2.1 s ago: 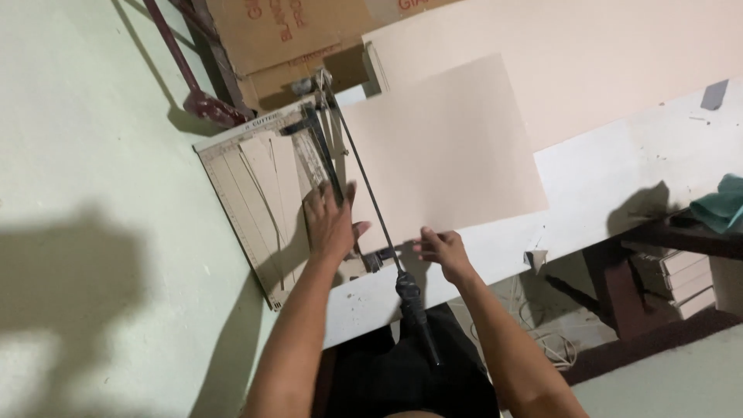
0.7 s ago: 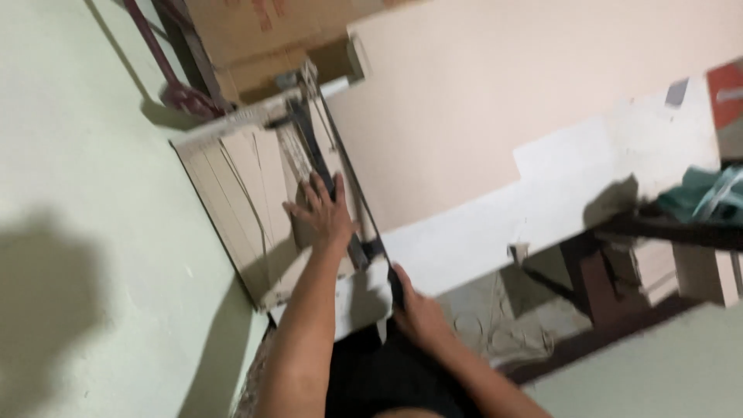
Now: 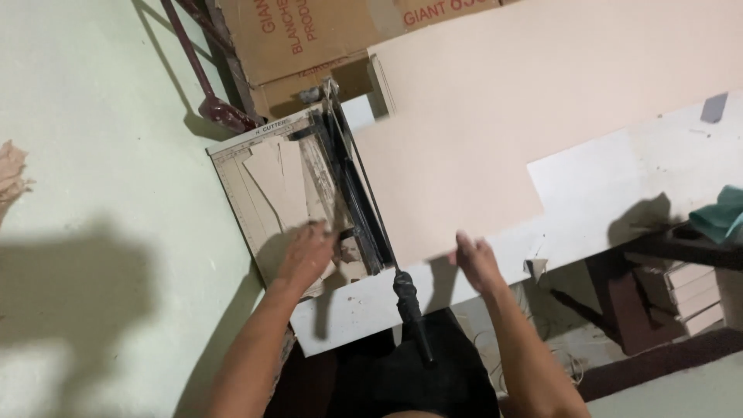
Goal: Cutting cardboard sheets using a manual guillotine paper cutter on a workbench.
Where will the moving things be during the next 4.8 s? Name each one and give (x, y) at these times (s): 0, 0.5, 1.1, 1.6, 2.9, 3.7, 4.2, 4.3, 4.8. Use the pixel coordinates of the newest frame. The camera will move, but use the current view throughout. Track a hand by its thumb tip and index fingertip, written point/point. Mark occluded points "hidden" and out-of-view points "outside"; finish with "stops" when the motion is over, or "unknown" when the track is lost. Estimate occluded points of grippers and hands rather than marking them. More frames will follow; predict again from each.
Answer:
short beige cardboard sheet: (447, 180) (430, 155) (428, 157) (426, 165) (417, 168) stops
left hand: (334, 253)/(334, 240) (375, 222)/(351, 178) (370, 234)/(351, 185) (370, 238)/(350, 181) (375, 232)/(352, 185) (370, 237)/(352, 183) (373, 235)/(351, 183) (372, 236)/(352, 185) (380, 259)/(386, 249)
right hand: (455, 231)/(462, 240) (431, 225)/(429, 234) (425, 230)/(422, 240) (390, 319)/(403, 277) (426, 234)/(423, 244) (398, 306)/(401, 268) (389, 319)/(407, 266) (399, 314)/(408, 269) (423, 269)/(425, 260)

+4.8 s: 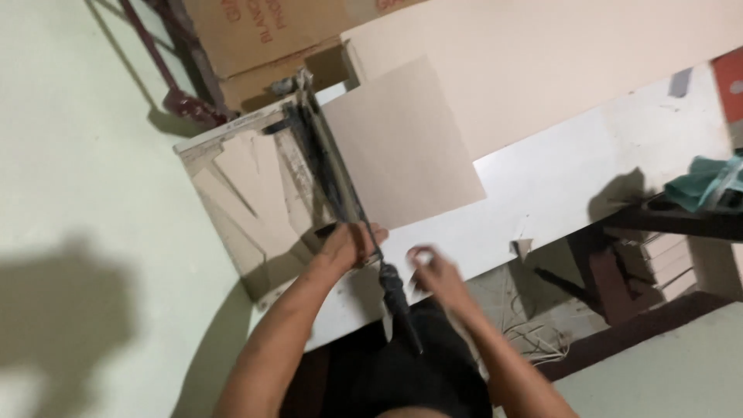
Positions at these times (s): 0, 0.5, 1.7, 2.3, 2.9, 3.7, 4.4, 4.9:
guillotine blade arm with black handle: (366, 221) (366, 221) (366, 221) (366, 221) (359, 208) (366, 216) (366, 216) (363, 200)
short beige cardboard sheet: (403, 144) (414, 175) (388, 152) (384, 154) (388, 150) (391, 145) (376, 161) (387, 151)
narrow cardboard strip: (336, 168) (329, 194) hidden hidden hidden hidden hidden hidden
left hand: (366, 252)/(372, 242) (338, 262)/(336, 268) (284, 213)/(220, 213) (336, 201)/(313, 163) (353, 222)/(328, 168) (337, 255)/(340, 260) (358, 224)/(334, 176) (355, 226)/(332, 177)
right hand: (411, 259)/(412, 250) (440, 234)/(446, 244) (413, 209)/(414, 223) (407, 215)/(407, 223) (370, 312)/(388, 256) (445, 199)/(461, 171) (438, 208)/(443, 183) (393, 295)/(394, 255)

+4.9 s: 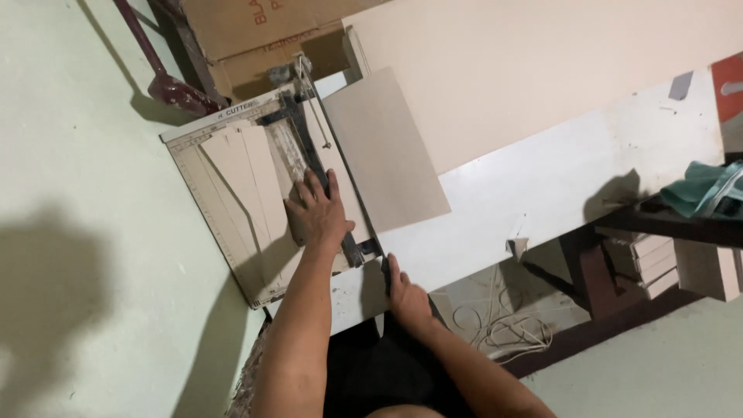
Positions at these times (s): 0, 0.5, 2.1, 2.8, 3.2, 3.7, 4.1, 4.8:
guillotine blade arm with black handle: (360, 200) (365, 214) (365, 214) (365, 214) (365, 214) (365, 214) (359, 204) (366, 217)
short beige cardboard sheet: (387, 151) (380, 157) (366, 159) (388, 190) (360, 162) (355, 160) (368, 167) (366, 172)
narrow cardboard strip: (339, 171) (335, 189) hidden hidden hidden hidden hidden hidden
narrow cardboard strip: hidden hidden hidden hidden hidden hidden (339, 177) (322, 193)
left hand: (352, 227)/(329, 176) (368, 245)/(370, 249) (327, 188)/(320, 179) (306, 222)/(244, 200) (292, 205)/(259, 179) (354, 224)/(328, 173) (355, 228)/(328, 171) (350, 265)/(345, 274)
right hand: (389, 298)/(392, 258) (424, 226)/(435, 193) (382, 314)/(401, 260) (430, 235)/(430, 211) (406, 209)/(401, 187) (403, 211)/(401, 192) (388, 296)/(395, 260) (405, 221)/(408, 197)

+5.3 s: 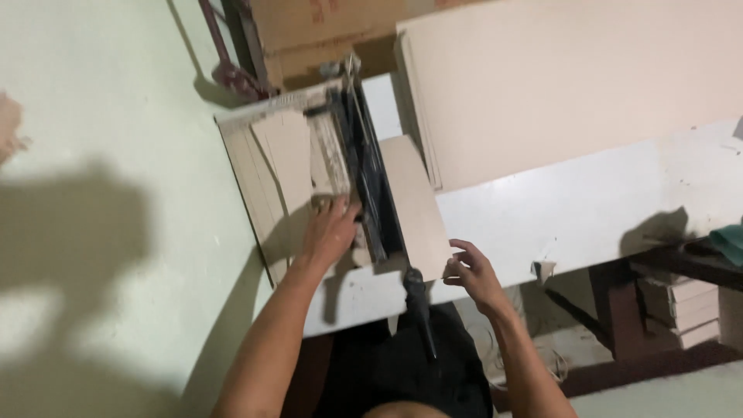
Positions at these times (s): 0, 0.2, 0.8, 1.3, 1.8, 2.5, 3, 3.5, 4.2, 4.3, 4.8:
guillotine blade arm with black handle: (396, 216) (396, 216) (396, 216) (392, 198) (395, 207) (395, 207) (395, 207) (395, 207) (395, 207) (395, 207) (393, 188)
short beige cardboard sheet: (416, 209) (403, 193) (384, 161) (396, 162) (396, 162) (391, 158) (391, 176) (376, 166) stops
narrow cardboard strip: hidden hidden hidden (375, 165) (369, 164) (352, 203) (302, 182) hidden hidden hidden hidden
left hand: (354, 224)/(358, 208) (360, 209)/(358, 186) (385, 211)/(365, 163) (379, 214)/(365, 159) (404, 228)/(404, 230) (344, 277)/(344, 280) (314, 253)/(322, 250) (361, 208)/(360, 197) (381, 215)/(365, 159) (380, 215)/(364, 164) (385, 217)/(371, 159)
right hand: (449, 259)/(447, 240) (434, 244)/(433, 224) (418, 216)/(415, 201) (406, 291)/(416, 256) (422, 267)/(426, 257) (406, 207)/(415, 203) (404, 220)/(402, 209) (395, 196)/(389, 178) (412, 208)/(410, 187) (414, 238)/(421, 212) (403, 292)/(415, 259)

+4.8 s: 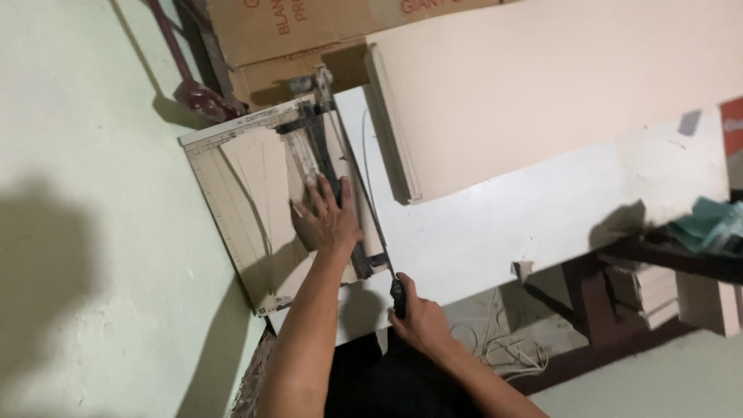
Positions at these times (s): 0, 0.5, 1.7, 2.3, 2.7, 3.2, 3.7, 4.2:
guillotine blade arm with black handle: (371, 207) (374, 231) stops
short beige cardboard sheet: (354, 183) (330, 200) hidden hidden hidden hidden hidden hidden
long beige cardboard sheet: (557, 79) (557, 79) (557, 79) (557, 79) (557, 79) (557, 79) (568, 71) (575, 78)
left hand: (365, 236)/(347, 180) (358, 277)/(361, 275) (301, 232)/(262, 207) (369, 197)/(336, 163) (444, 194)/(429, 159) (443, 184)/(413, 163) (434, 167)/(406, 163) (433, 164)/(411, 162)
right hand: (391, 313)/(400, 277) (386, 208)/(380, 207) (404, 239)/(406, 231) (451, 207)/(453, 203) (480, 161)/(472, 174) (489, 162)/(483, 168) (496, 158)/(491, 168) (477, 150)/(497, 131)

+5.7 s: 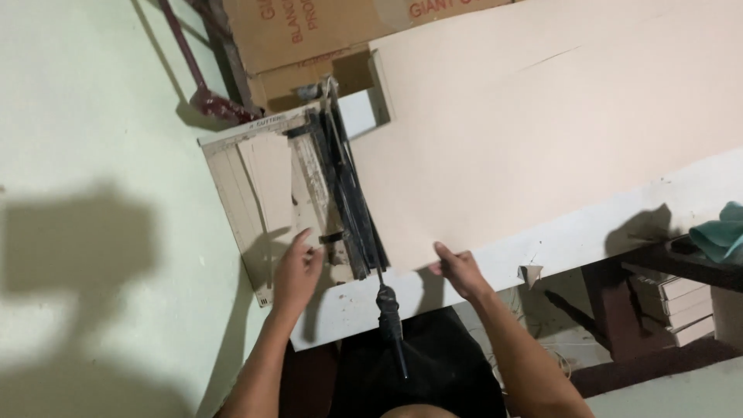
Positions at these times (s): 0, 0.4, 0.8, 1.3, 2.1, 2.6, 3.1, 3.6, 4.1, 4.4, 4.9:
long beige cardboard sheet: (557, 149) (523, 142) (511, 142) (525, 143) (541, 143) (558, 149) (551, 150) (512, 145) (512, 145) (532, 141) (553, 173)
narrow cardboard strip: hidden hidden hidden hidden (351, 186) (319, 203) hidden hidden hidden hidden hidden
narrow cardboard strip: hidden hidden hidden hidden hidden hidden hidden hidden (342, 182) (334, 199) (285, 208)
left hand: (321, 249)/(312, 229) (353, 220)/(338, 179) (352, 224)/(335, 180) (360, 231)/(340, 181) (354, 236)/(341, 181) (351, 283)/(347, 282) (357, 240)/(345, 200) (359, 241)/(343, 187) (351, 210)/(341, 191) (344, 272)/(341, 278) (317, 229)/(310, 207)
right hand: (434, 247)/(436, 264) (400, 235)/(399, 244) (400, 238)/(400, 243) (396, 235)/(396, 243) (386, 307)/(395, 271) (446, 220)/(454, 228) (425, 238)/(421, 250) (371, 316)/(392, 260) (386, 313)/(404, 274) (454, 211)/(458, 223) (465, 253)/(469, 262)

